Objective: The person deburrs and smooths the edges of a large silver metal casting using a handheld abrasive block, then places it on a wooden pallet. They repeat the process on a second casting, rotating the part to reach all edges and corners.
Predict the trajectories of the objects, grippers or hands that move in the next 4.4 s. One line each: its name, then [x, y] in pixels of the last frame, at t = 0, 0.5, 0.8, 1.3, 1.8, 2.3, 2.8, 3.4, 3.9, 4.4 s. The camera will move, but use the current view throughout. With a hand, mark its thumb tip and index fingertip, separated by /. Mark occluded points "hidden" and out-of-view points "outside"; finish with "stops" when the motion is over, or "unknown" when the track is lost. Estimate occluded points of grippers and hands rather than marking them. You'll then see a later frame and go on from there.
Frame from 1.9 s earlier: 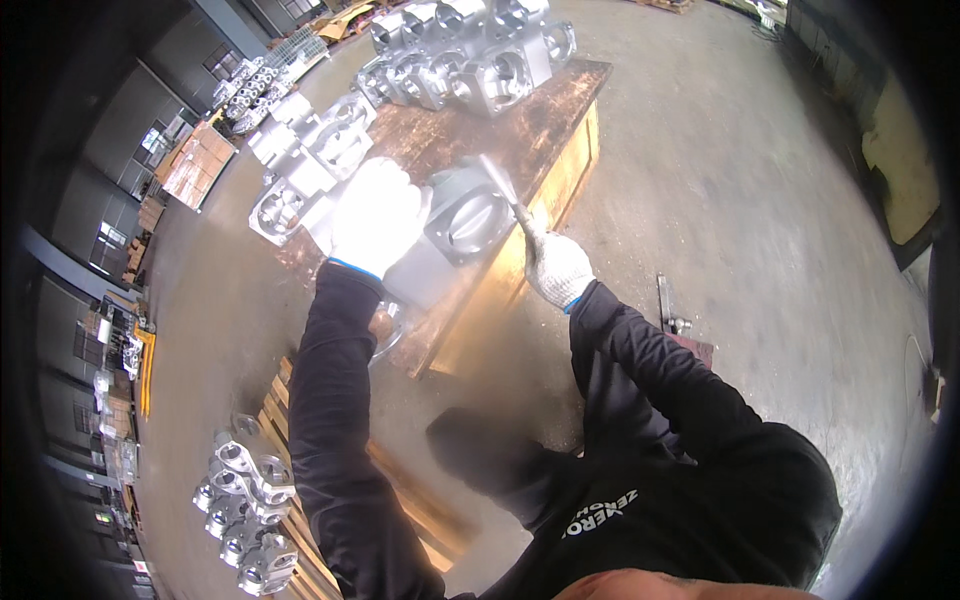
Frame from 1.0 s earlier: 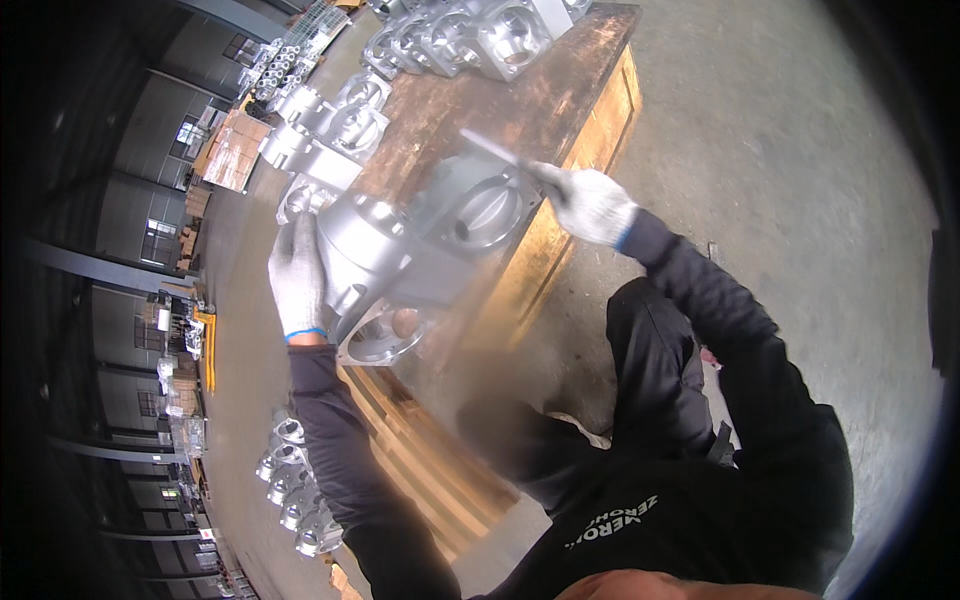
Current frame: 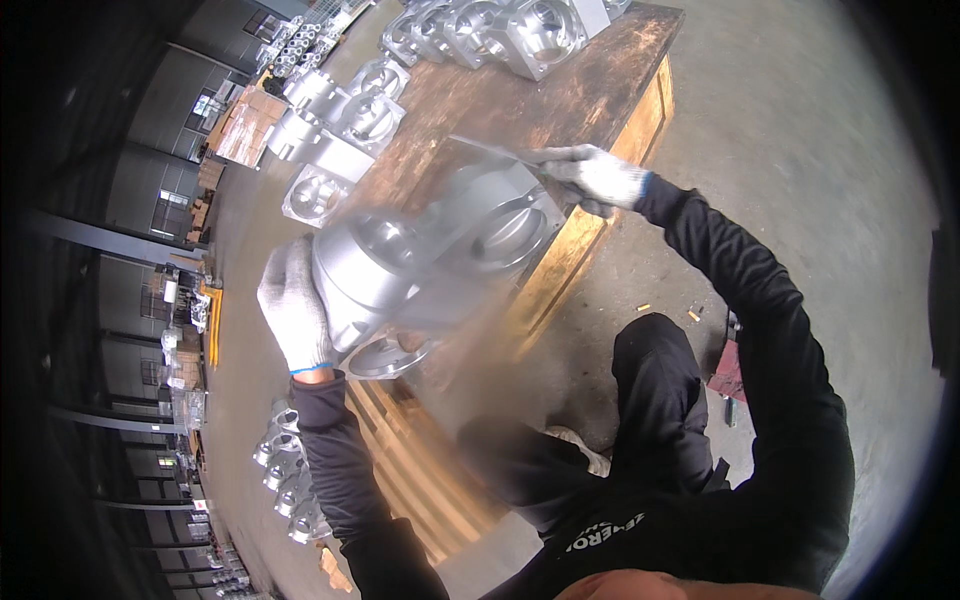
large silver metal casting: [420, 270] [422, 264] [423, 261] [420, 259] [403, 304] [397, 338] [389, 362] [393, 359] [398, 370] [415, 314]
metal hand file: [518, 157] [526, 162] [522, 157] [486, 138] [531, 140] [511, 155] [500, 150] [460, 222] [444, 231] [468, 242]
left hand: [299, 248]/[313, 236] [298, 249]/[310, 240] [299, 251]/[310, 242] [301, 250]/[311, 241] [341, 320]/[339, 299] [401, 371]/[386, 352] [432, 390]/[413, 376] [435, 394]/[420, 380] [444, 402]/[433, 393] [327, 260]/[321, 249]
right hand: [558, 171]/[541, 159] [566, 184]/[537, 161] [543, 168]/[528, 161] [527, 154]/[503, 136] [552, 138]/[552, 136] [530, 157]/[531, 151] [518, 171]/[528, 153] [502, 247]/[492, 231] [459, 250]/[480, 245] [490, 281]/[481, 248]

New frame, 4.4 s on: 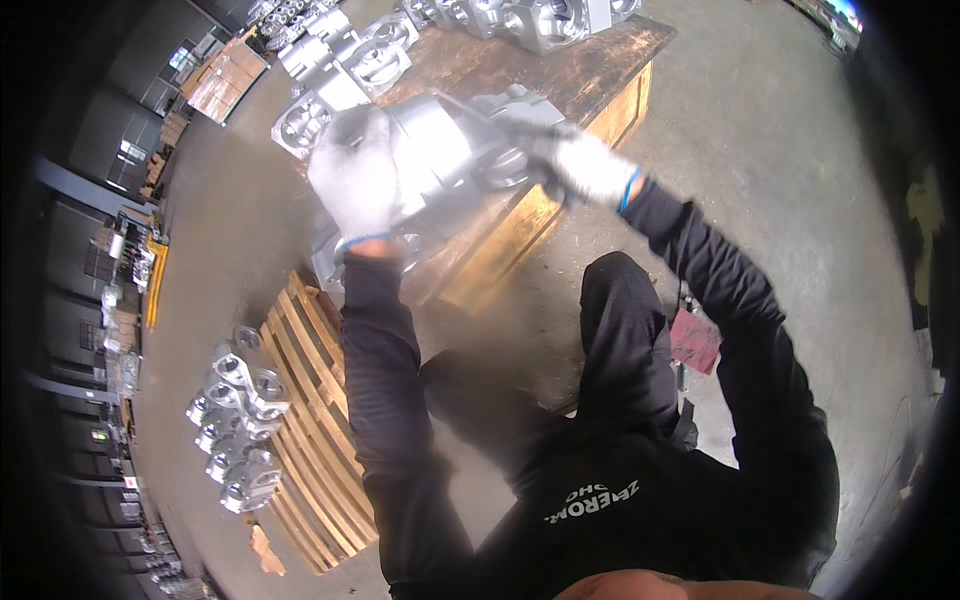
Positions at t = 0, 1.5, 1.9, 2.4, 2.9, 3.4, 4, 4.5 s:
large silver metal casting: [438, 183] [423, 175] [423, 168] [411, 161] [423, 169] stops
metal hand file: [498, 130] [458, 149] [454, 145] [447, 98] [404, 79] [407, 82] [442, 116] [437, 113]
left hand: [375, 113]/[364, 111] [337, 100]/[345, 104] [338, 105]/[344, 102] [337, 106]/[341, 106] [345, 103]/[344, 102] [352, 98]/[347, 95] [355, 96]/[346, 92] [359, 84]/[340, 83]
right hand: [516, 159]/[503, 143] [470, 152]/[456, 163] [473, 149]/[452, 154] [467, 100]/[450, 109] [458, 95]/[427, 88] [473, 110]/[437, 91] [482, 161]/[456, 115] [458, 178]/[454, 129]

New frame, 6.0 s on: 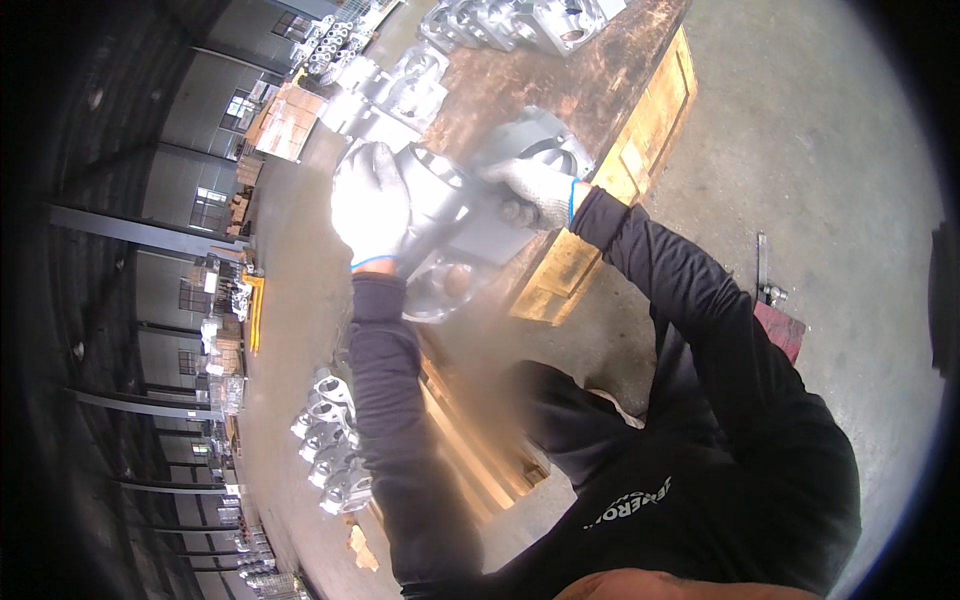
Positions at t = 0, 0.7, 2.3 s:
large silver metal casting: [459, 211] [447, 213] [423, 218]
metal hand file: [473, 180] [398, 141] [502, 199]
left hand: [377, 149]/[371, 141] [325, 171]/[330, 148] [501, 116]/[487, 116]
right hand: [493, 169]/[489, 185] [464, 156]/[434, 146] [503, 188]/[505, 196]

